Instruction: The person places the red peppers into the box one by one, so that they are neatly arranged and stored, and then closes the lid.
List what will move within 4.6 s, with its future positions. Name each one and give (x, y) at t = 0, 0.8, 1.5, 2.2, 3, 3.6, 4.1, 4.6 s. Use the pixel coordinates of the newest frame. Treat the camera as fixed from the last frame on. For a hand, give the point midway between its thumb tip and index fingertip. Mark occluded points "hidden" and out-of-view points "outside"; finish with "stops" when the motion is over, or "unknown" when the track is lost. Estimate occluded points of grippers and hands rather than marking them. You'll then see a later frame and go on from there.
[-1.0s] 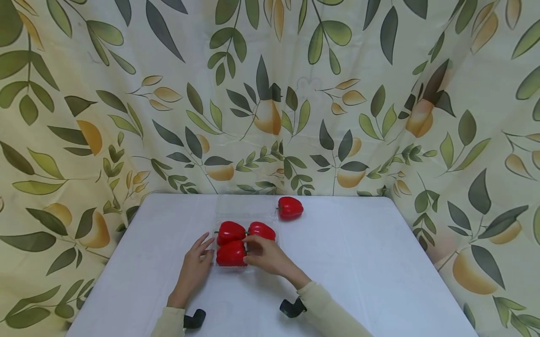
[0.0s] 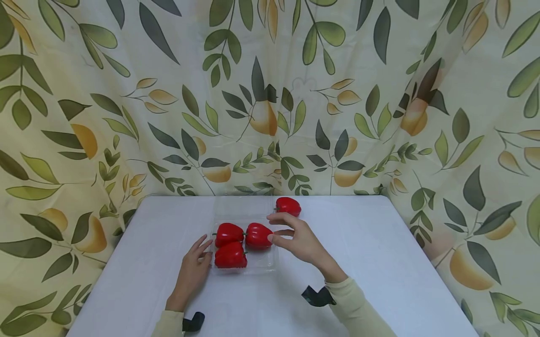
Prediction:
right hand: (277, 229) (301, 210) (299, 202) (294, 203) (292, 206) (299, 205) stops

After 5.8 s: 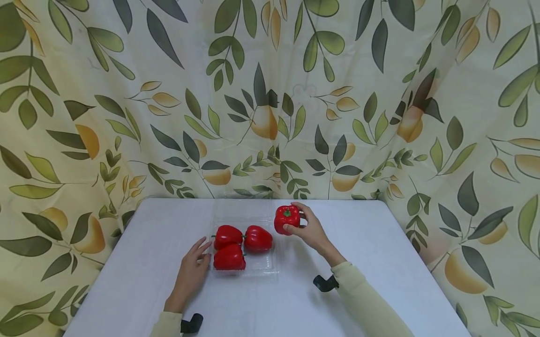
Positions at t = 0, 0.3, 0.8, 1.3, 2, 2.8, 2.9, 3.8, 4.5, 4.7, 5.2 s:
red bell pepper: (287, 219) (286, 221) (283, 224) (281, 228) (276, 234) (268, 240) (267, 242) (261, 248) (258, 252) stops
right hand: (298, 215) (298, 220) (294, 223) (293, 227) (291, 233) (284, 239) (283, 240) (277, 246) (275, 251) (274, 250) (272, 248)

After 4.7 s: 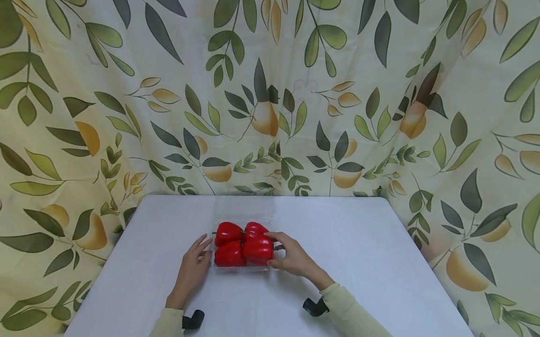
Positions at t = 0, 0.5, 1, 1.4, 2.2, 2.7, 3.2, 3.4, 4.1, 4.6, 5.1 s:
right hand: (274, 248) (272, 245) (273, 246) (272, 249) (278, 238) (283, 225) (288, 211) (289, 207) stops

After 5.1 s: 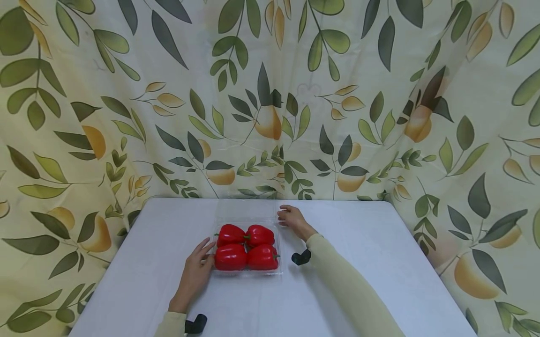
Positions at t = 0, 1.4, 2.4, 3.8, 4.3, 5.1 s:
left hand: (224, 248) (226, 248) (226, 248) (227, 249) (227, 249) (212, 234)
right hand: (288, 210) (289, 204) (292, 207) (292, 213) (292, 216) (292, 221)

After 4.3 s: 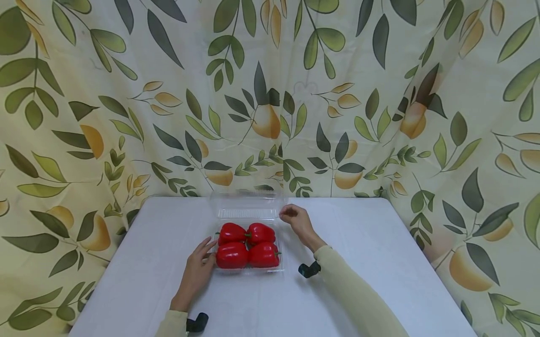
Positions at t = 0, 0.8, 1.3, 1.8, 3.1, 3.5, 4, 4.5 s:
left hand: (226, 246) (210, 232) (215, 220) (216, 229) (218, 242) (218, 247) stops
right hand: (290, 213) (290, 218) (291, 220) (290, 221) (297, 243) (294, 249) stops

